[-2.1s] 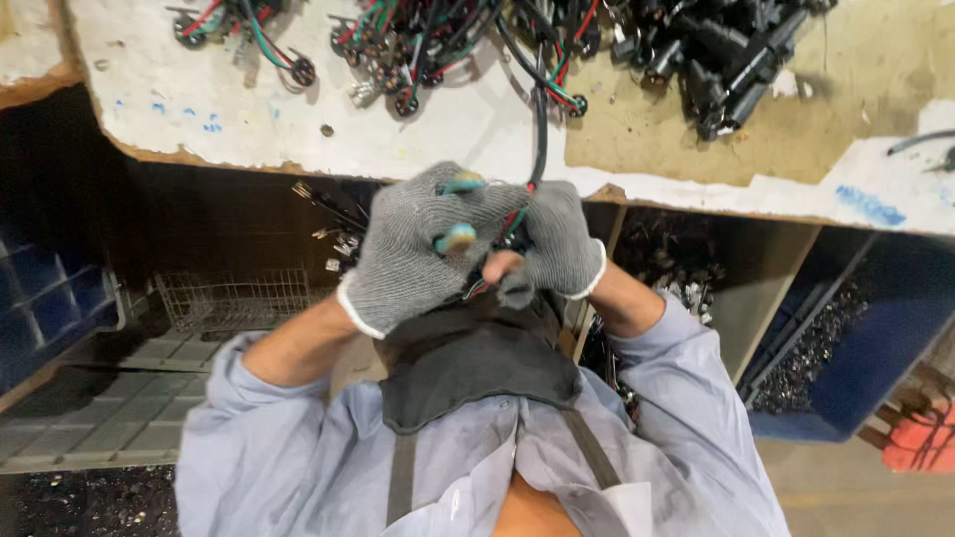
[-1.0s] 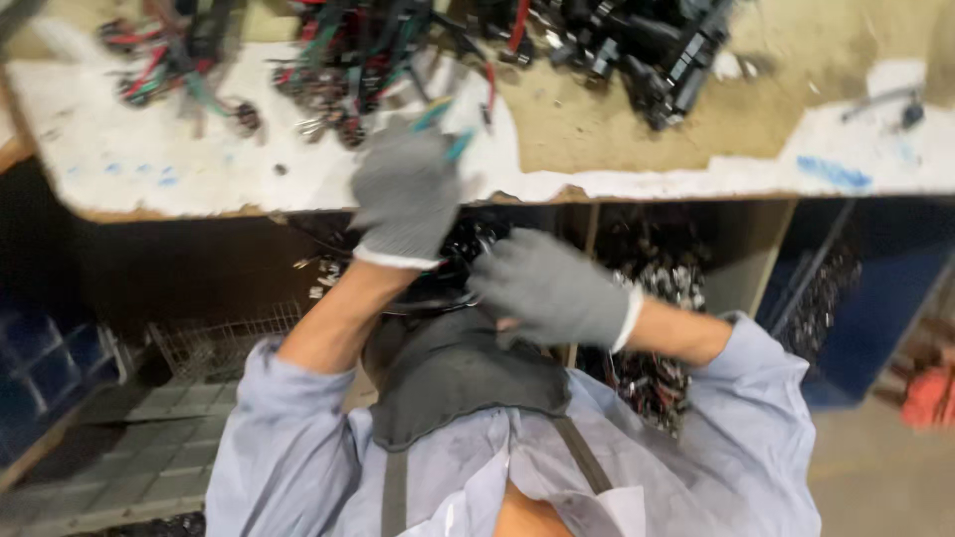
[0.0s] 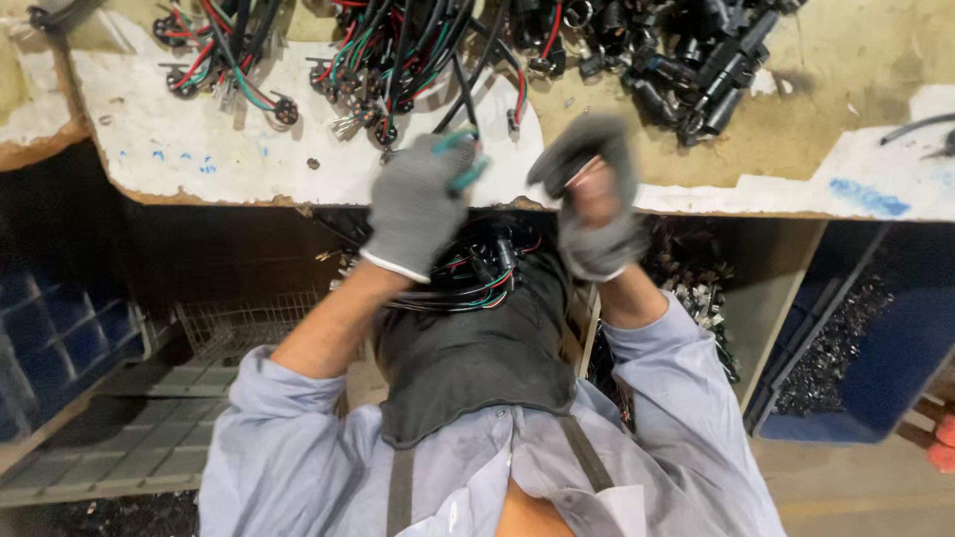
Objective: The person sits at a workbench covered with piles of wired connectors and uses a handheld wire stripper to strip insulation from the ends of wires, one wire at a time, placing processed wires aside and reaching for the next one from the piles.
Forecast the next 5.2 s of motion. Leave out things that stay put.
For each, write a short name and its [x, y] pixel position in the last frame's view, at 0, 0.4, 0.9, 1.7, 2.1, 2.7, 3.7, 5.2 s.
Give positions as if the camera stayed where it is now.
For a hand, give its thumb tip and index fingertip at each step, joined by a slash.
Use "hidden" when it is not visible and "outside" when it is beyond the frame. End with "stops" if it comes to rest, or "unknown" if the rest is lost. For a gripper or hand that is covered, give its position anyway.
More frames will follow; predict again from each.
teal and yellow handled pliers: [463, 157] [391, 217] [470, 208] [420, 242] [527, 380] outside [425, 129] [484, 155]
black cable with red and green wires: [466, 97] [454, 141] [478, 135] [447, 150] [463, 165] [438, 304] hidden hidden
black cable with red and green wires: hidden hidden hidden hidden hidden hidden [480, 54] [534, 92]
black ignition switch barrel: [585, 176] [519, 238] [518, 245] hidden hidden [506, 260] hidden hidden
black ignition switch barrel: hidden hidden hidden hidden hidden hidden [650, 99] [553, 225]
left hand: [473, 168]/[471, 143] [458, 243]/[457, 201] [496, 236]/[507, 197] [494, 303]/[505, 262] [534, 383]/[552, 335] outside [457, 128]/[449, 119] [470, 173]/[485, 139]
right hand: [588, 179]/[581, 144] [496, 256]/[511, 216] [491, 286]/[482, 206] [472, 276]/[474, 236] [480, 269]/[503, 247] [548, 297]/[551, 247] [636, 119]/[670, 109] [515, 225]/[534, 196]

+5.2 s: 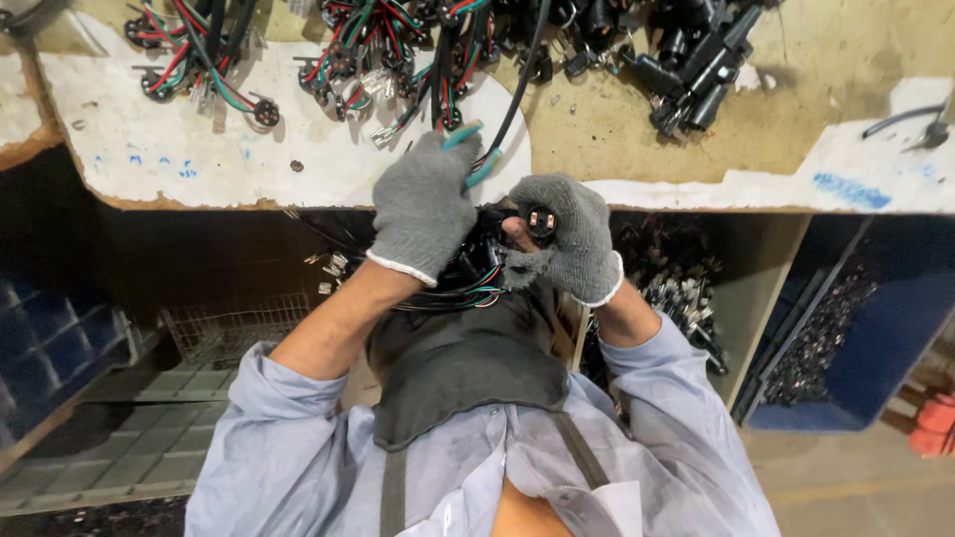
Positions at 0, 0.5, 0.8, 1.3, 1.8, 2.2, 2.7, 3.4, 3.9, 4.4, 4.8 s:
teal and yellow handled pliers: [470, 154] [447, 211] [263, 299] [424, 162] [408, 144] [356, 135] [435, 227] [457, 440] [153, 222] [435, 151] [410, 161]
black cable with red and green wires: [519, 90] [526, 121] [506, 143] hidden hidden hidden hidden hidden hidden hidden hidden
black cable with red and green wires: hidden hidden hidden hidden [434, 76] [425, 91] [459, 134] [457, 179] [452, 201] hidden hidden
black ignition switch barrel: [540, 224] [509, 251] [478, 265] hidden hidden hidden hidden hidden hidden hidden hidden
black ignition switch barrel: hidden hidden hidden hidden [606, 26] [632, 129] [504, 240] [466, 272] hidden hidden hidden
left hand: [457, 172]/[471, 138] [488, 238]/[494, 194] [426, 318]/[433, 286] [453, 186]/[430, 181] [419, 166]/[418, 143] [412, 161]/[409, 131] [464, 244]/[480, 201] [488, 418]/[502, 407] [287, 194]/[294, 195] [453, 156]/[437, 143] [422, 170]/[418, 153]
right hand: [502, 224]/[521, 195] [476, 293]/[477, 213] [464, 293]/[489, 262] [480, 308]/[468, 261] [589, 37]/[629, 36] [598, 161]/[624, 103] [473, 287]/[496, 209] [462, 310]/[483, 282] [487, 312]/[466, 269] [545, 173]/[553, 136] [630, 38]/[650, 11]

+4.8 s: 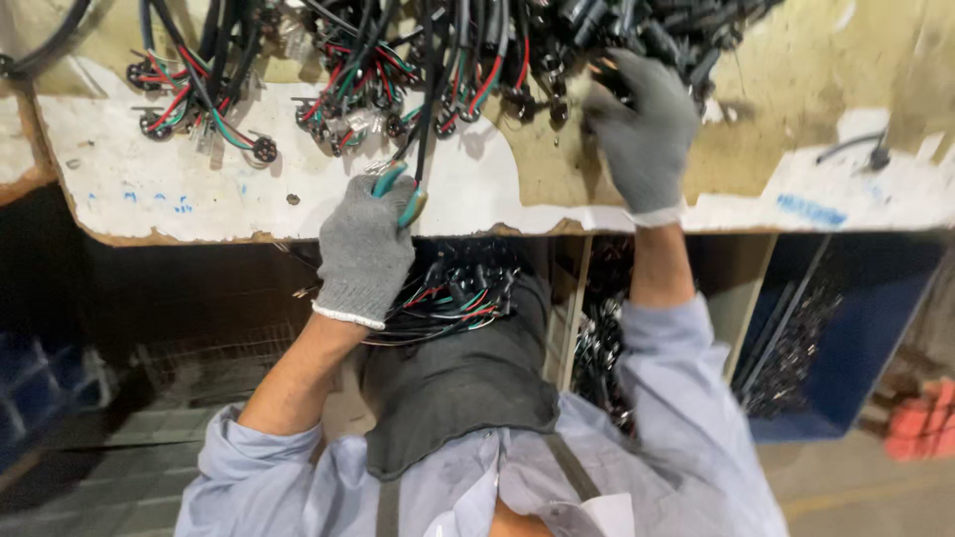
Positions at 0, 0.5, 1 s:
teal and yellow handled pliers: [400, 194] [344, 210] [425, 256]
black cable with red and green wires: [427, 112] [429, 135] [474, 161]
black ignition switch barrel: [609, 78] [507, 250] [489, 268]
left hand: [412, 202]/[408, 186] [423, 234]/[418, 202] [466, 272]/[464, 254]
right hand: [603, 82]/[619, 59] [469, 272]/[497, 232] [464, 311]/[462, 245]

